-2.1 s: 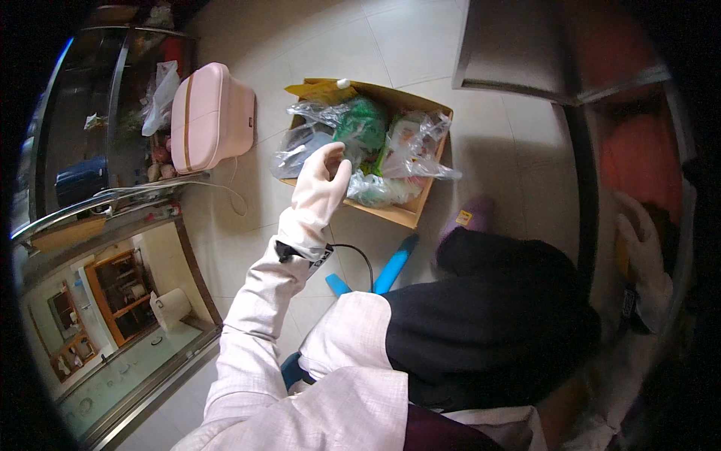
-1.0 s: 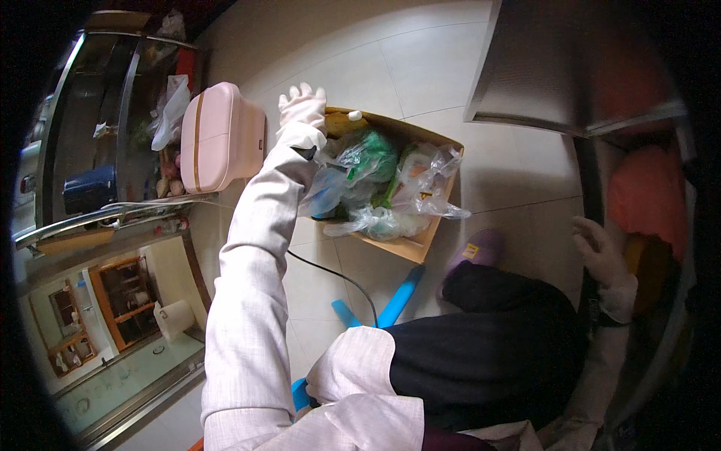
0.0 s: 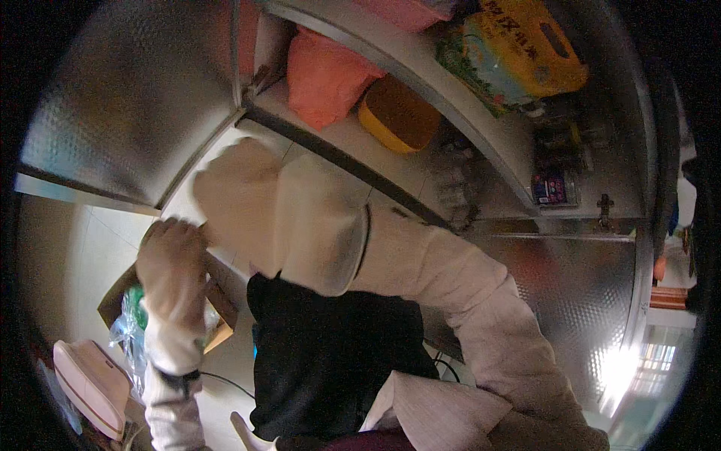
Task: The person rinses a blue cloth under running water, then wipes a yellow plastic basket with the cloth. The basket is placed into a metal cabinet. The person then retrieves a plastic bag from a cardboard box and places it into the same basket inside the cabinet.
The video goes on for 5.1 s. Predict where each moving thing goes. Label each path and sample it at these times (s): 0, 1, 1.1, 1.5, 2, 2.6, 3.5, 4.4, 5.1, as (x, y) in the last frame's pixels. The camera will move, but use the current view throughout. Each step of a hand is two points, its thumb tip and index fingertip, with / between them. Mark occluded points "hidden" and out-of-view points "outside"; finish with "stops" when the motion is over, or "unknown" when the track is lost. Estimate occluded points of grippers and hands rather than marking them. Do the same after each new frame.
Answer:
yellow spouted refill pouch: (183, 241) (419, 145) (424, 147) (432, 118) (413, 97) (403, 104) (393, 147) (397, 105) (393, 101)
yellow plastic basket: (400, 114) (400, 114) (400, 114) (400, 114) (400, 114) (385, 114) (351, 108) (364, 111) (361, 108)
left hand: (194, 250)/(195, 238) (273, 206)/(270, 188) (275, 199)/(276, 178) (305, 213)/(303, 206) (300, 231)/(299, 208) (298, 221)/(297, 206) (360, 156)/(367, 156) (363, 141)/(350, 141) (366, 145)/(349, 140)
right hand: (220, 232)/(218, 189) (458, 156)/(455, 153) (461, 159)/(462, 153) (486, 137)/(476, 134) (423, 96)/(429, 91) (392, 146)/(398, 140) (414, 117)/(422, 107) (426, 89)/(431, 83) (431, 93)/(435, 81)

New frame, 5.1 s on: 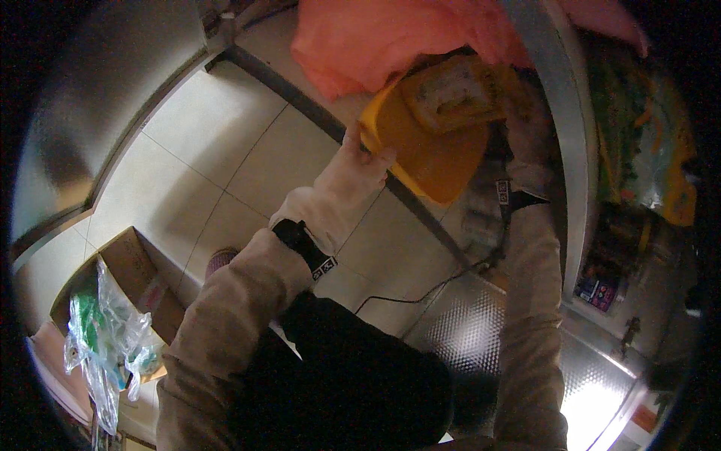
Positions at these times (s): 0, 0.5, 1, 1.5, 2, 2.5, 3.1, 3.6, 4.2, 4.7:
yellow spouted refill pouch: (455, 94) (459, 93) (457, 91) (453, 129) stops
yellow plastic basket: (428, 138) (430, 137) (430, 135) (427, 132) (429, 140) (442, 148) stops
clear plastic bag with green packet: (89, 336) (89, 336) (89, 336) (89, 336) (89, 336) (89, 336) (89, 336) (97, 308) (91, 362) hidden
left hand: (392, 150)/(365, 125) (394, 156)/(373, 131) (395, 167)/(387, 132) (399, 173)/(381, 133) (384, 187)/(378, 158) (162, 382)/(161, 360) (171, 316)/(138, 289) (96, 305)/(75, 287) (62, 349)/(65, 347) unknown
right hand: (505, 97)/(516, 81) (509, 85)/(520, 67) (509, 84)/(517, 69) (429, 149)/(438, 131) (424, 179)/(418, 160) (458, 221)/(450, 171) (335, 201)/(307, 169) (206, 291)/(191, 259) (212, 282)/(210, 250) (182, 383)/(73, 313)

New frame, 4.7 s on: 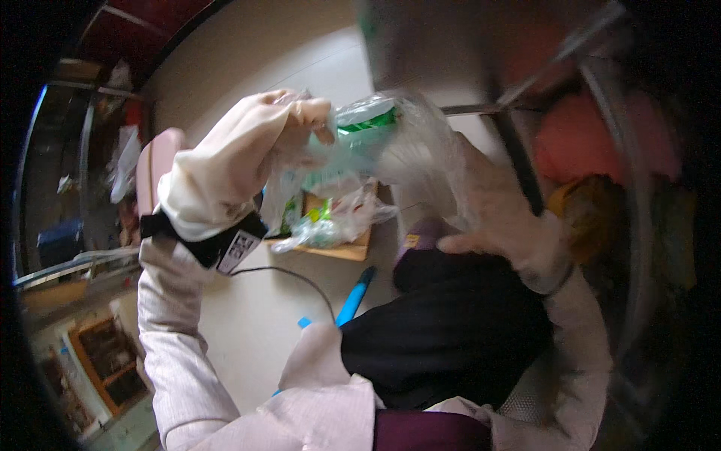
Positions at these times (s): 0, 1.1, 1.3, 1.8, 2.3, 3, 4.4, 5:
yellow spouted refill pouch: (595, 205) (595, 205) (582, 193) (571, 196) (581, 201) (582, 177) hidden (594, 195)
clear plastic bag with green packet: (372, 152) (590, 246) (577, 254) (585, 246) (589, 254) (584, 226) (586, 222) (595, 224)
blue, white and green pouch: hidden (291, 186) (291, 186) (291, 186) (291, 186) (291, 186) (291, 186) (274, 191)
left hand: (315, 152)/(323, 129) (587, 192)/(580, 175) (572, 209)/(568, 193) (565, 201)/(574, 186) (570, 202)/(574, 192) (580, 173)/(586, 168) (446, 216)/(451, 199) (262, 210)/(259, 209)
right hand: (445, 229)/(451, 140) (599, 247)/(608, 234) (588, 263)/(595, 261) (588, 270)/(602, 261) (598, 279)/(606, 274) (587, 253)/(599, 241) (583, 207)/(583, 199) (600, 222)/(598, 213)

